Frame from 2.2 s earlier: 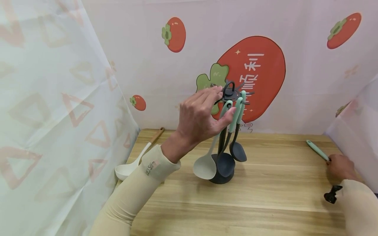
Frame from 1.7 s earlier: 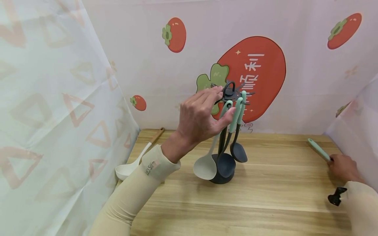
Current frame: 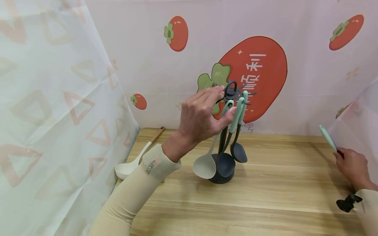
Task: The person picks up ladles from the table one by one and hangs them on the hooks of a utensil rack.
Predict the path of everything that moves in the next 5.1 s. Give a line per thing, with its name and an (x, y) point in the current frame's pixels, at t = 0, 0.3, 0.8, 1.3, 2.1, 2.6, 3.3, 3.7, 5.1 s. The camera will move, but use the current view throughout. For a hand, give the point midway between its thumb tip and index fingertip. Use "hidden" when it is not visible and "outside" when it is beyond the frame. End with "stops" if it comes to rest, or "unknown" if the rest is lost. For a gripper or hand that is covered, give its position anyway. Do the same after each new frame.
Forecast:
dark ladle with mint green handle: (337, 152) (338, 151) (330, 145) (320, 137) (296, 127) (287, 124) (273, 122) (269, 119) (253, 119)
right hand: (336, 153) (336, 151) (327, 145) (315, 136) (292, 122) (282, 121) (268, 120) (262, 118) (248, 119)

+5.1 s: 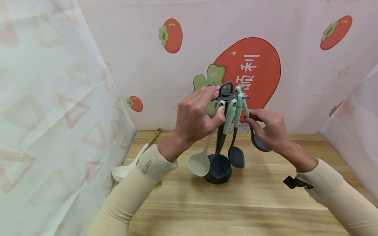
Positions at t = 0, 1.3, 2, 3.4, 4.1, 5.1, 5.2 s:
dark ladle with mint green handle: (249, 119) (241, 122) (238, 121) (227, 139) stops
left hand: (218, 97) (219, 98) (219, 98) (222, 100) (224, 101) (190, 101) (186, 101)
right hand: (243, 119) (236, 120) (232, 118) (241, 113) (258, 93) (247, 92) (246, 94)

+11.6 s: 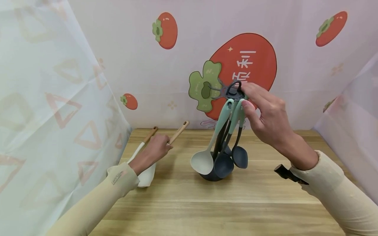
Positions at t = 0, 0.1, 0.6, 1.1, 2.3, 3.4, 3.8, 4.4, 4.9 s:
white spatula with wooden handle: (165, 147) (165, 148) (162, 147) (160, 148) (162, 147) (172, 137) (176, 133) (180, 132) (181, 128)
left hand: (168, 147) (168, 147) (165, 147) (163, 148) (164, 148) (175, 137) (179, 133) (183, 133) (184, 129)

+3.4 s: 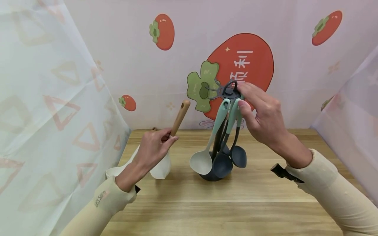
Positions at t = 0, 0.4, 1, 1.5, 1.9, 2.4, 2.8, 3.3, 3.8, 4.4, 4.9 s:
white spatula with wooden handle: (171, 138) (174, 133) (178, 132) (178, 129) (180, 127) (182, 124) (183, 123) (184, 122) (186, 122) (188, 121) (192, 119)
left hand: (174, 138) (177, 133) (181, 133) (182, 129) (183, 127) (184, 126) (186, 124) (187, 122) (189, 122) (191, 121) (194, 121)

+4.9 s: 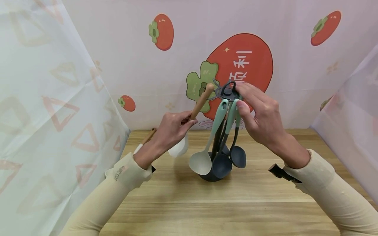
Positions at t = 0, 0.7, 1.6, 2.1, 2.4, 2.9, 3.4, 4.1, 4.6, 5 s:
white spatula with wooden handle: (191, 119) (195, 118) (202, 120) stops
left hand: (194, 122) (198, 121) (204, 122) (205, 123) (205, 124) (201, 124) (188, 125) (166, 123) (155, 120) (150, 121)

